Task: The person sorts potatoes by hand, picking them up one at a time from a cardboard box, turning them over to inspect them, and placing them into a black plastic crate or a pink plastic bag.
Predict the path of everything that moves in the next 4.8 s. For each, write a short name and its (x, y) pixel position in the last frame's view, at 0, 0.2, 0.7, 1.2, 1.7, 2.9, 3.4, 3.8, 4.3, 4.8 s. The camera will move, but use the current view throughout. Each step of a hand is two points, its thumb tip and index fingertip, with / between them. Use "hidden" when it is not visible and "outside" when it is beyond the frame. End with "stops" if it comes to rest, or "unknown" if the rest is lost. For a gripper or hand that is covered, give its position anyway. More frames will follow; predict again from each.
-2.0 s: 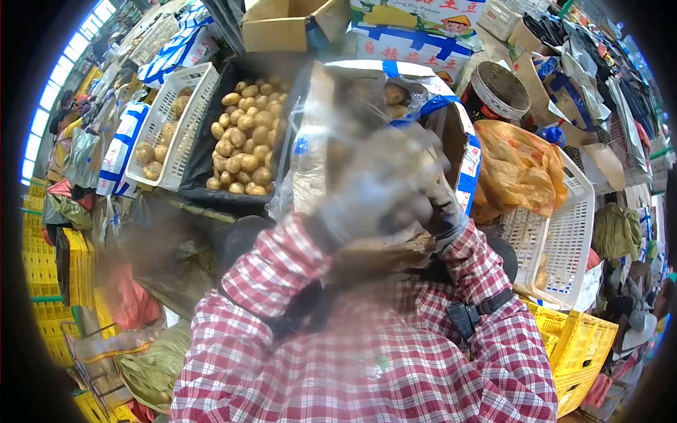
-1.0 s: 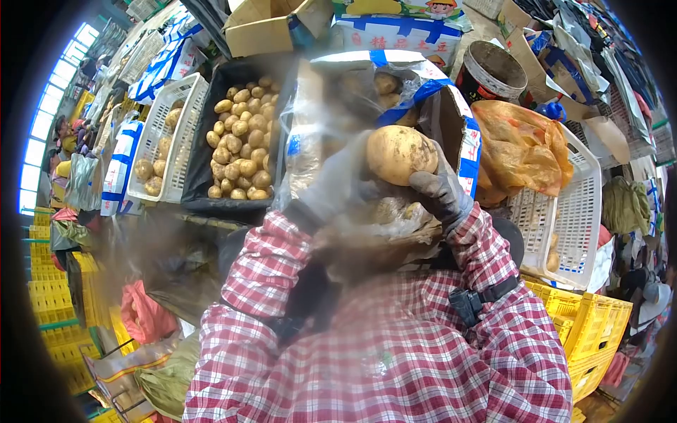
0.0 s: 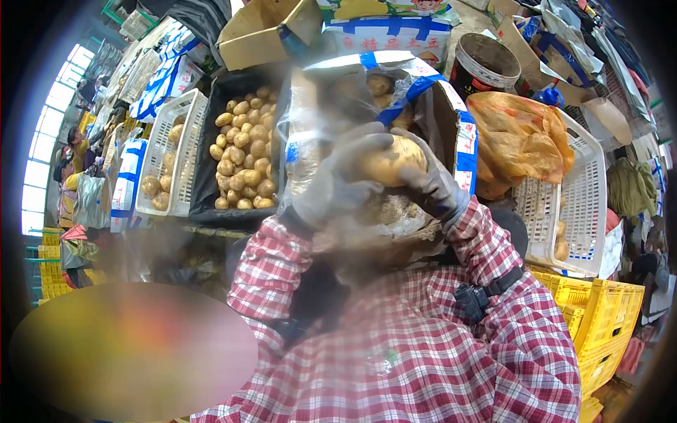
large yellow potato: (394, 161) (432, 136) (567, 234) hidden hidden hidden hidden hidden hidden hidden
oval yellow potato: hidden hidden hidden hidden hidden (394, 172) (389, 158) (394, 160) (384, 161) (396, 168)
left hand: (375, 169)/(377, 135) (331, 138)/(337, 122) (300, 137)/(309, 126) (317, 138)/(333, 139) (315, 135)/(330, 138) (395, 172)/(397, 145) (358, 145)/(363, 142) (382, 152)/(382, 135) (369, 143)/(373, 138) (384, 158)/(385, 142)
right hand: (397, 173)/(401, 131) (452, 153)/(451, 117) (579, 209)/(577, 210) (351, 187)/(351, 181) (354, 203)/(352, 195) (385, 190)/(388, 153) (386, 181)/(388, 138) (390, 186)/(395, 130) (395, 190)/(394, 135) (412, 145)/(402, 142)

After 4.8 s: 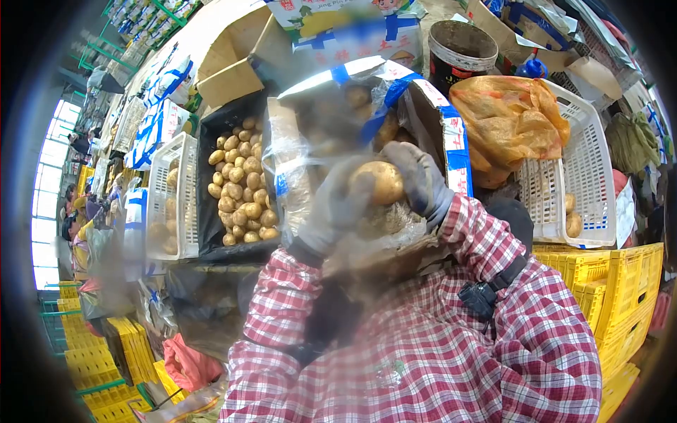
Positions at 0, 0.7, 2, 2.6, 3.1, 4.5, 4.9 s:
oval yellow potato: (378, 183) (361, 183) (358, 181) (365, 182) (357, 182) (357, 196) (204, 221)
left hand: (363, 176)/(362, 158) (365, 178)/(359, 165) (335, 167)/(340, 157) (339, 185)/(344, 157) (326, 174)/(339, 165) (375, 206)/(358, 160) (190, 212)/(187, 203)
right hand: (388, 157)/(379, 155) (364, 206)/(360, 162) (370, 210)/(359, 149) (373, 187)/(363, 149) (367, 197)/(357, 155) (348, 215)/(345, 177) (349, 201)/(355, 194)

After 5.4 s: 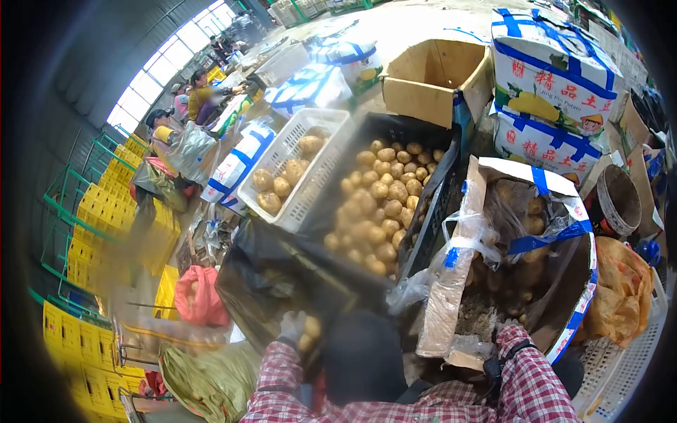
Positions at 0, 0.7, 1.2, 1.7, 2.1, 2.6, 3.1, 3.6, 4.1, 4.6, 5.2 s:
oval yellow potato: (306, 341) hidden hidden hidden hidden hidden hidden hidden hidden (301, 370) (301, 370)
muddy yellow potato: hidden (502, 294) (554, 305) (550, 307) (547, 309) (539, 306) (536, 318) (539, 323) (536, 321) (530, 313) (520, 313)
left hand: (302, 310)/(293, 310) (474, 268)/(475, 266) (538, 282)/(547, 255) (549, 302)/(563, 262) (513, 278)/(516, 257) (542, 305)/(542, 286) (540, 308)/(542, 299) (540, 310)/(546, 314) (539, 305)/(543, 313) (534, 316)/(537, 290) (529, 285)/(531, 290)
right hand: (485, 327)/(493, 313) (503, 301)/(506, 265) (540, 320)/(561, 275) (486, 344)/(499, 305) (537, 332)/(558, 280) (554, 311)/(553, 285) (564, 315)/(549, 296) (571, 317)/(558, 294) (566, 304)/(552, 292) (534, 334)/(542, 291) (514, 330)/(536, 297)

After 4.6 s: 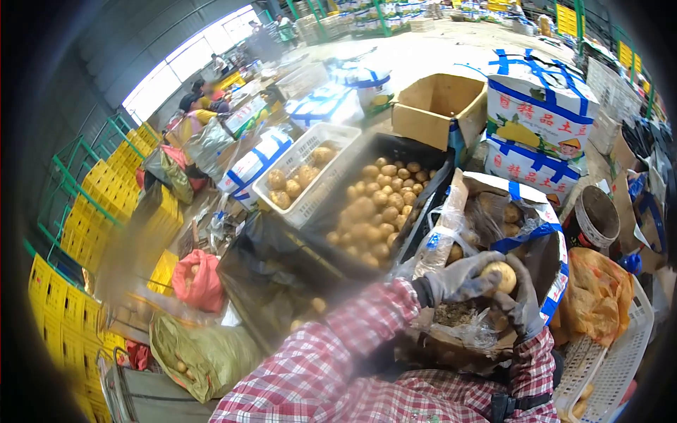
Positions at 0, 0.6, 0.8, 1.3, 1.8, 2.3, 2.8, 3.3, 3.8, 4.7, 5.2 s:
left hand: (499, 274)/(503, 262) (496, 258)/(499, 266) (502, 275)/(500, 267) (501, 271)/(500, 263) (503, 287)/(497, 259) (488, 253)/(489, 251) (497, 266)/(504, 246) (473, 264)/(481, 247) (499, 274)/(500, 276) (494, 265)/(500, 269) (484, 258)/(491, 260)
right hand: (501, 292)/(508, 264) (486, 297)/(502, 265) (486, 294)/(507, 258) (487, 297)/(500, 260) (478, 301)/(501, 261) (486, 307)/(504, 260) (489, 297)/(503, 260) (487, 305)/(498, 263) (509, 285)/(503, 264) (523, 275)/(518, 264) (511, 280)/(510, 267)

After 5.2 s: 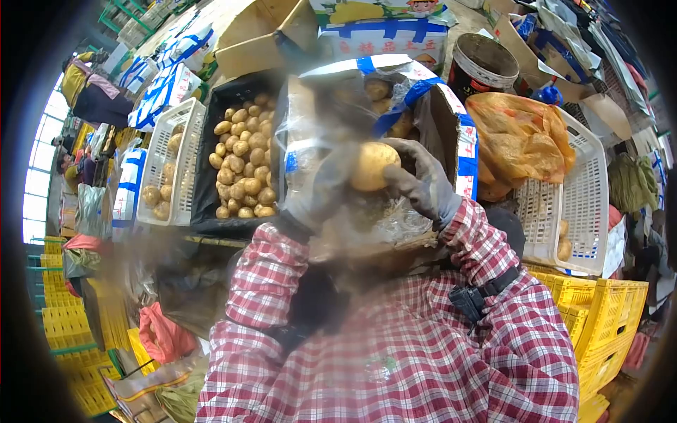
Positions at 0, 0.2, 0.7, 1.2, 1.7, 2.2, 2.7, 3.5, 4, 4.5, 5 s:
muddy yellow potato: (373, 166) (374, 170) (370, 173) (374, 177) (376, 168) (368, 168) (371, 173) (376, 171) (373, 176) (368, 179) (365, 169)
left hand: (346, 154)/(362, 149) (347, 159)/(360, 152) (337, 146)/(374, 167) (361, 162)/(363, 163) (355, 157)/(363, 160) (372, 171)/(362, 146) (380, 179)/(368, 150) (371, 165)/(369, 159) (347, 150)/(350, 132) (361, 177)/(363, 164) (358, 167)/(348, 154)
right hand: (391, 163)/(385, 148) (403, 150)/(391, 147) (393, 173)/(379, 144) (379, 197)/(367, 150) (374, 191)/(373, 141) (373, 170)/(361, 153) (393, 152)/(365, 153) (374, 180)/(370, 146) (369, 199)/(372, 148) (368, 205)/(369, 153) (364, 184)/(358, 154)

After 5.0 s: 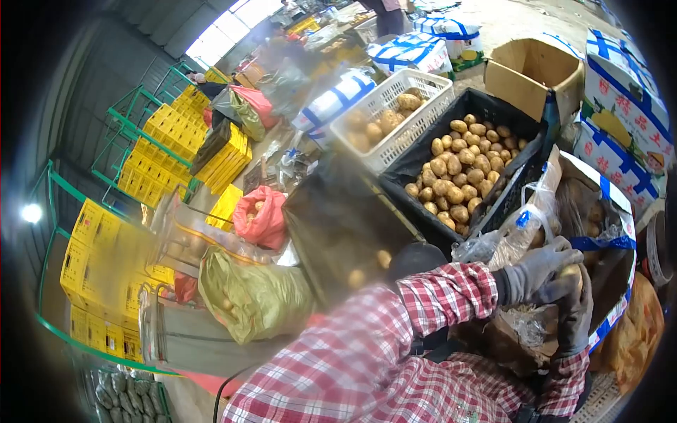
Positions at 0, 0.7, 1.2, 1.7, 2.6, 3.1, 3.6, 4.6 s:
muddy yellow potato: (569, 277) (374, 232) (369, 240) (366, 247) stops
left hand: (576, 276)/(573, 258) (369, 219)/(371, 219) (365, 261)/(367, 262) (371, 291)/(379, 285) (394, 313)/(396, 299) (399, 319)/(400, 314) (369, 338)/(369, 337) (381, 287)/(386, 280)
right hand: (567, 290)/(573, 261) (528, 305)/(528, 299) (525, 319)/(520, 320) (505, 345)/(510, 334) (509, 339)/(516, 324) stops

